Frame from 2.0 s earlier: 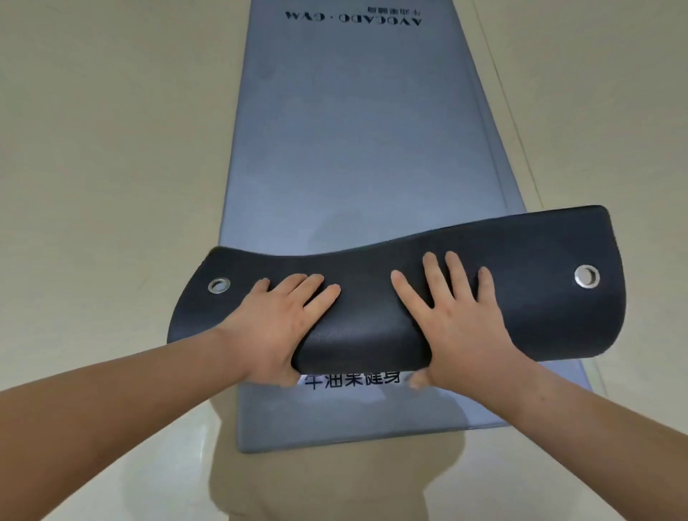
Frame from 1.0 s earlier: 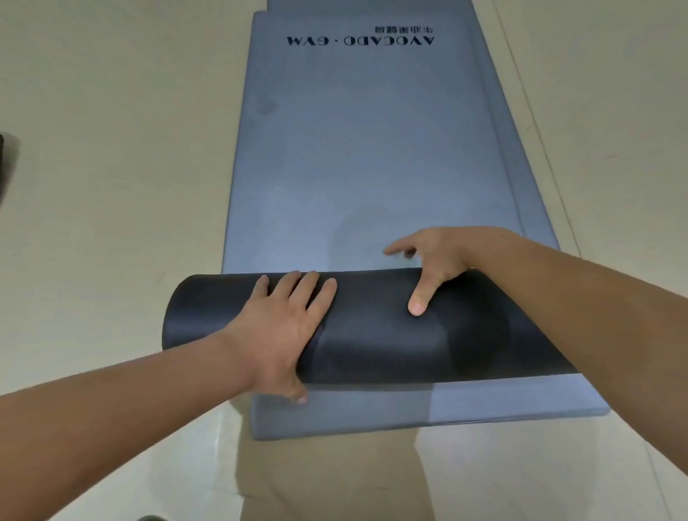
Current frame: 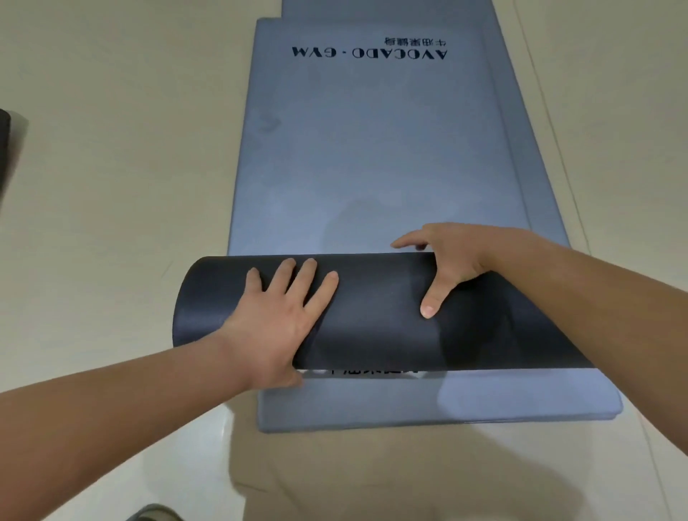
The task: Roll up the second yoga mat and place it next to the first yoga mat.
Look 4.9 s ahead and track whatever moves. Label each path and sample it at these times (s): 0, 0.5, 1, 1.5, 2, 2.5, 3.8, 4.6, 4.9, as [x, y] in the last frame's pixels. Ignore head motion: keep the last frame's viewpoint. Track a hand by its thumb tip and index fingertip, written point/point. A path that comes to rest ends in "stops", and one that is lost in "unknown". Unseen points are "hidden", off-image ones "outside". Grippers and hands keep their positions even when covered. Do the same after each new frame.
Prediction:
blue-gray yoga mat with black underside: [376, 274] [372, 253] [367, 276] [369, 244] [364, 261] [343, 265] [326, 239] [325, 271] [317, 289]
left hand: [315, 372]/[332, 264] [304, 327]/[334, 255] [293, 344]/[320, 260] [300, 323]/[310, 226] [302, 331]/[313, 265] [288, 370]/[296, 260] [288, 322]/[282, 213] [259, 336]/[288, 251] [245, 320]/[270, 232]
right hand: [421, 320]/[391, 252] [403, 331]/[394, 239] [407, 323]/[375, 257] [382, 320]/[382, 215] [406, 329]/[381, 239] [392, 301]/[351, 223] [340, 239]/[332, 203] [360, 324]/[324, 233] [344, 324]/[305, 242]

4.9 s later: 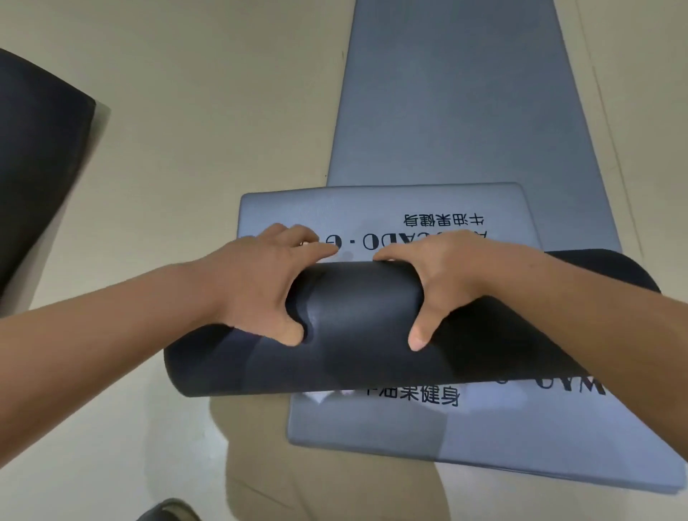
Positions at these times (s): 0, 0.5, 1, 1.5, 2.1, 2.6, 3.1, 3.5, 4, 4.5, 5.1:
blue-gray yoga mat with black underside: [376, 312] [372, 275] [384, 289] [378, 292] [376, 261] [371, 249] [380, 274] [360, 265] [378, 257] [380, 260] [136, 247]
left hand: [303, 333]/[334, 247] [301, 341]/[315, 244] [300, 336]/[320, 274] [309, 362]/[313, 243] [302, 310]/[322, 210] [291, 315]/[298, 204] [299, 345]/[305, 270] [307, 329]/[298, 275] [375, 343]/[325, 296] [340, 340]/[318, 285] [107, 328]/[84, 288]
right hand: [404, 352]/[366, 261] [375, 310]/[376, 223] [412, 339]/[382, 239] [391, 302]/[362, 209] [384, 320]/[366, 198] [383, 312]/[355, 202] [409, 317]/[355, 218] [408, 285]/[479, 230] [392, 270]/[448, 225] [395, 287]/[398, 280] [186, 255]/[188, 273]

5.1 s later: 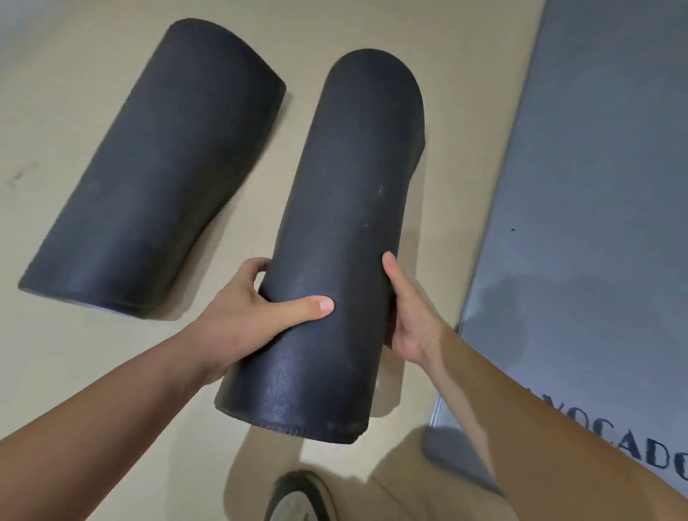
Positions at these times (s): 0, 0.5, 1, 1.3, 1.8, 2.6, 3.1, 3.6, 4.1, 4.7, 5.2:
blue-gray yoga mat with black underside: [339, 236] [241, 221] [316, 227] [327, 227] [277, 228] [161, 186] [156, 189] [157, 187] [150, 189] [150, 200] [147, 187]
left hand: [334, 310]/[292, 265] [290, 309]/[237, 275] [308, 324]/[289, 301] [336, 355]/[285, 299] [273, 337]/[242, 275] [185, 282]/[164, 237] [216, 296]/[171, 238] [212, 297]/[176, 241] [205, 291]/[171, 241] [225, 309]/[182, 247] [219, 306]/[166, 238]
right hand: [377, 251]/[357, 265] [329, 250]/[322, 271] [354, 269]/[373, 254] [356, 271]/[383, 251] [312, 262]/[349, 245] [226, 229]/[268, 219] [217, 231]/[269, 213] [215, 234]/[280, 215] [216, 231]/[269, 191] [212, 240]/[259, 244] [210, 233]/[266, 233]

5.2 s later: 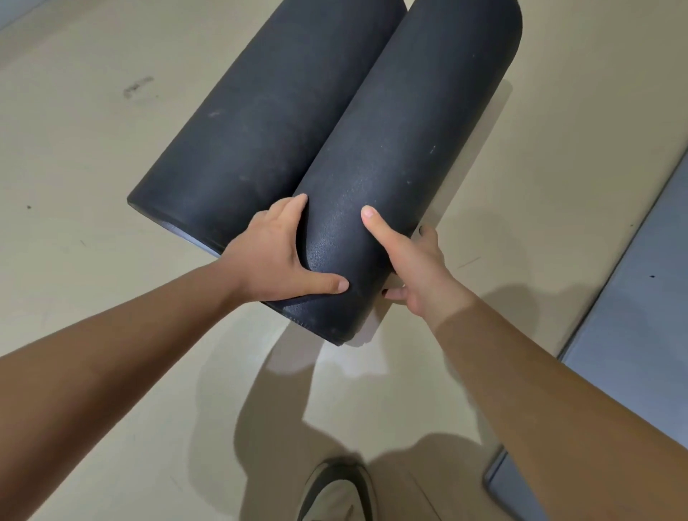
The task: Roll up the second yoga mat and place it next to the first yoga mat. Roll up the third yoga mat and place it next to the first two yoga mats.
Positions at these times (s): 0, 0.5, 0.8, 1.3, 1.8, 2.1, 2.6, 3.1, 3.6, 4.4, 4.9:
blue-gray yoga mat with black underside: [642, 317] [642, 317] [642, 317] outside outside hidden outside outside outside outside outside
left hand: [348, 286]/[305, 194] [343, 255]/[326, 201] [498, 341]/[492, 310] outside/[617, 513] outside outside outside outside outside outside outside
right hand: [364, 205]/[402, 218] [396, 214]/[405, 223] [509, 308]/[512, 321] outside outside outside outside outside outside outside outside

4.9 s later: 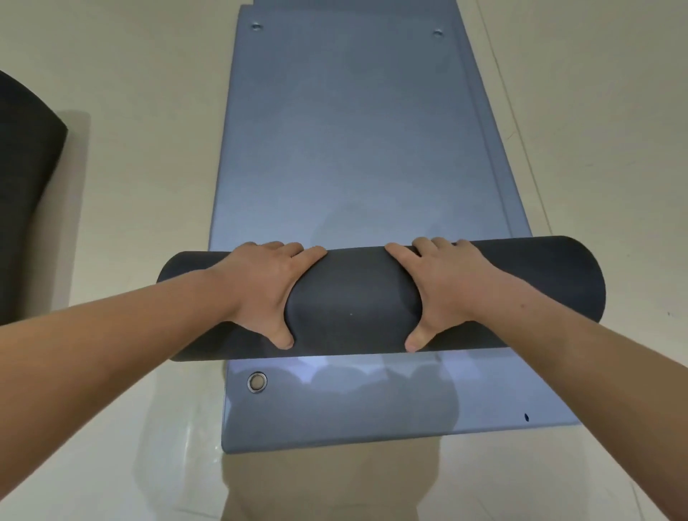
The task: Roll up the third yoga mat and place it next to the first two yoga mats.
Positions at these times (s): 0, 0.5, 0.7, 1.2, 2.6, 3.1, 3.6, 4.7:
blue-gray yoga mat with black underside: [360, 263] [357, 292] [355, 284] [353, 268] [331, 265] [327, 291] [326, 253] [321, 308]
left hand: [293, 347]/[325, 256] [272, 380]/[303, 285] [286, 394]/[293, 282] [271, 344]/[302, 275] [259, 346]/[285, 273] [230, 365]/[237, 279] [231, 320]/[247, 238] [211, 454]/[220, 326]
right hand: [401, 352]/[387, 245] [411, 363]/[381, 304] [394, 326]/[371, 239] [379, 352]/[364, 250] [368, 340]/[341, 238] [361, 330]/[329, 248] [341, 336]/[334, 212] [341, 358]/[303, 245]

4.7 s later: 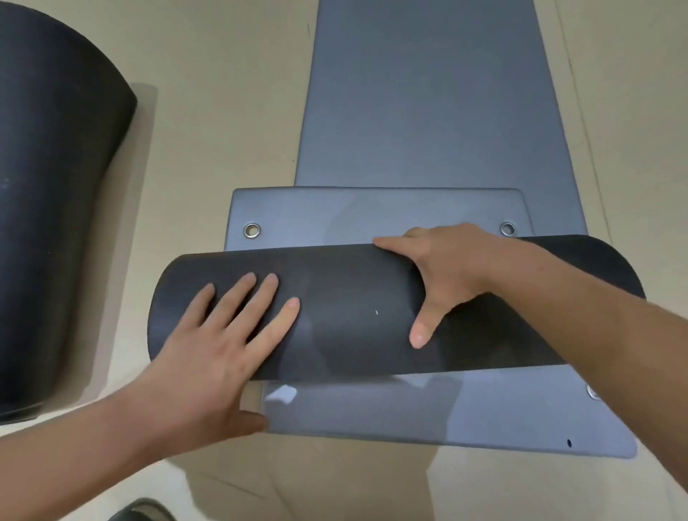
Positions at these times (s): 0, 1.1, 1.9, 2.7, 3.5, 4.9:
blue-gray yoga mat with black underside: [382, 301] [378, 297] [363, 264] [255, 213] [98, 197] [117, 210]
left hand: [262, 428]/[279, 306] [257, 330]/[301, 286] [273, 345]/[291, 222] [213, 330]/[186, 241] [104, 293]/[65, 271] [153, 297]/[90, 283]
right hand: [403, 353]/[367, 235] [395, 349]/[377, 217] [390, 299]/[429, 292] [254, 257]/[289, 234] [116, 226]/[167, 206] [99, 251]/[193, 207]

